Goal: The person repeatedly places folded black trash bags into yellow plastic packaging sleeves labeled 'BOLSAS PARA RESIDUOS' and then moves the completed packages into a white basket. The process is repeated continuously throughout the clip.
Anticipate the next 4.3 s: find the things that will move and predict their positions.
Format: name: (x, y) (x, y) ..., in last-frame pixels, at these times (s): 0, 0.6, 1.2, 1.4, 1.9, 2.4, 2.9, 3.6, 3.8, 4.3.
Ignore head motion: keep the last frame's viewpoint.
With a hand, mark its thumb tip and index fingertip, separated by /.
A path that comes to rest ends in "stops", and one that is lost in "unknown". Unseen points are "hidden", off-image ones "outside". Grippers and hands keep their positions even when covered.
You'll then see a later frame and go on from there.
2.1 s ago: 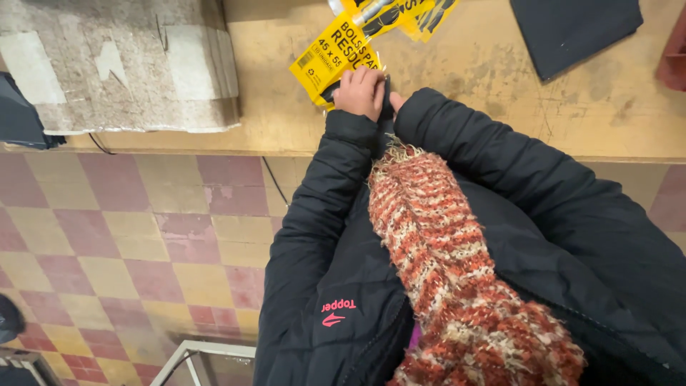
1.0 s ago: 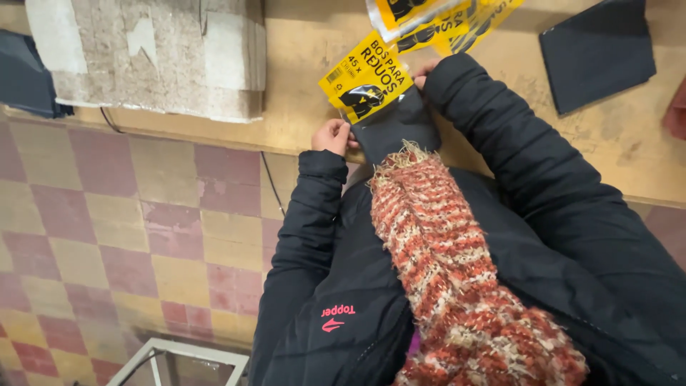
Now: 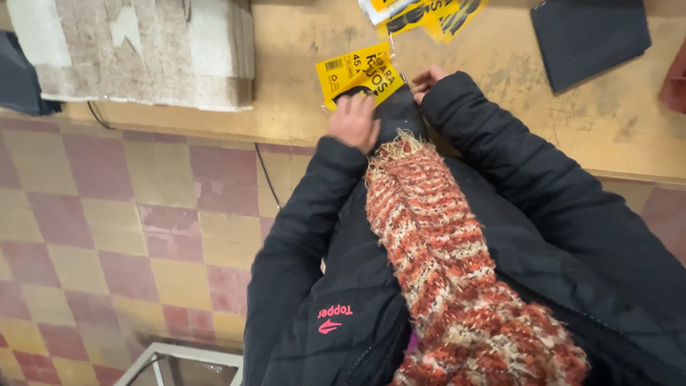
yellow printed packaging sleeve: (359, 77) (370, 73) (372, 82) (374, 78) (375, 88) (374, 63) outside (293, 51) stops
folded black trash bags: (397, 114) (403, 117) (379, 136) (382, 133) (377, 140) (379, 95) hidden hidden hidden hidden
folded black trash bags: (590, 39) (590, 39) (590, 39) (590, 39) (590, 39) (590, 39) (590, 39) (535, 60) (516, 72) (505, 83)
left hand: (373, 115)/(367, 95) (402, 106)/(405, 99) (340, 124)/(341, 123) (344, 120)/(346, 117) (345, 134)/(344, 137) (327, 107)/(330, 112) (286, 77)/(289, 78) (380, 0)/outside (369, 2)/outside (401, 42)/(398, 35)
right hand: (416, 94)/(417, 81) (412, 96)/(416, 84) (415, 101)/(415, 108) (418, 101)/(419, 107) (419, 121)/(420, 120) (428, 67)/(431, 70) (430, 36)/(426, 36) (504, 90)/(515, 72) (508, 85)/(554, 47) (507, 91)/(539, 68)

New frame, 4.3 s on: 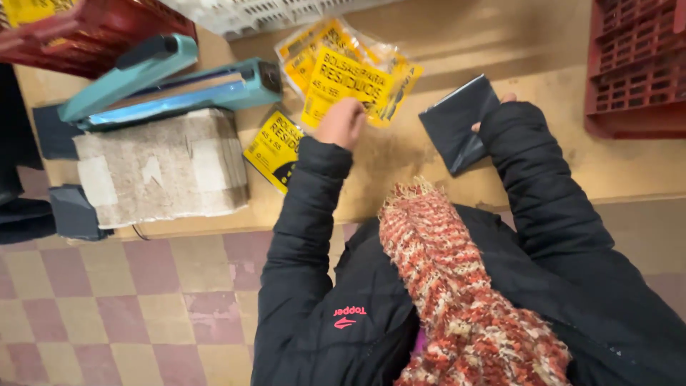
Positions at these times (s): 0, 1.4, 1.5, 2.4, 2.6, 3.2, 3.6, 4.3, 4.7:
yellow printed packaging sleeve: (346, 88) (358, 97) (361, 96) (355, 109) (368, 118) (384, 122) (402, 147) (328, 142) (320, 127)
folded black trash bags: (462, 123) (394, 148) (394, 149) (392, 161) (398, 167) (402, 169) (410, 181) (320, 161) hidden
left hand: (363, 114)/(360, 110) (389, 116)/(388, 110) (390, 113)/(390, 109) (389, 124)/(391, 116) (399, 146)/(398, 140) (366, 158)/(368, 159) (381, 191)/(378, 191) (289, 176)/(297, 181) (314, 152)/(309, 142)
right hand: (476, 127)/(500, 102) (402, 147)/(397, 121) (398, 150)/(395, 121) (396, 156)/(389, 131) (404, 153)/(406, 134) (426, 131)/(429, 137) (452, 172)/(454, 177) (376, 105)/(380, 107) (369, 118)/(373, 117)

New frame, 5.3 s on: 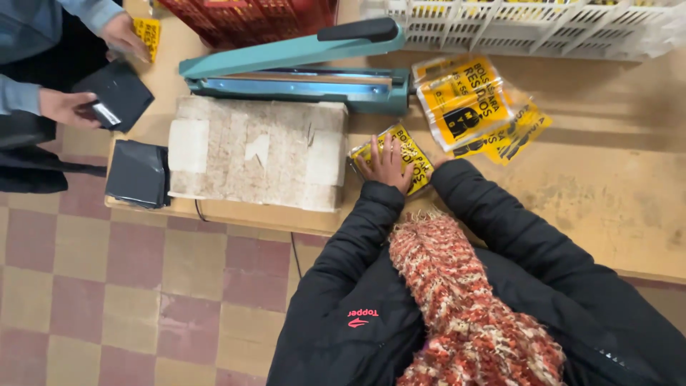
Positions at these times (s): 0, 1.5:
yellow printed packaging sleeve: (392, 160) (425, 176)
left hand: (412, 165)/(397, 140) (404, 176)/(411, 164)
right hand: (428, 174)/(435, 167) (434, 156)/(430, 156)

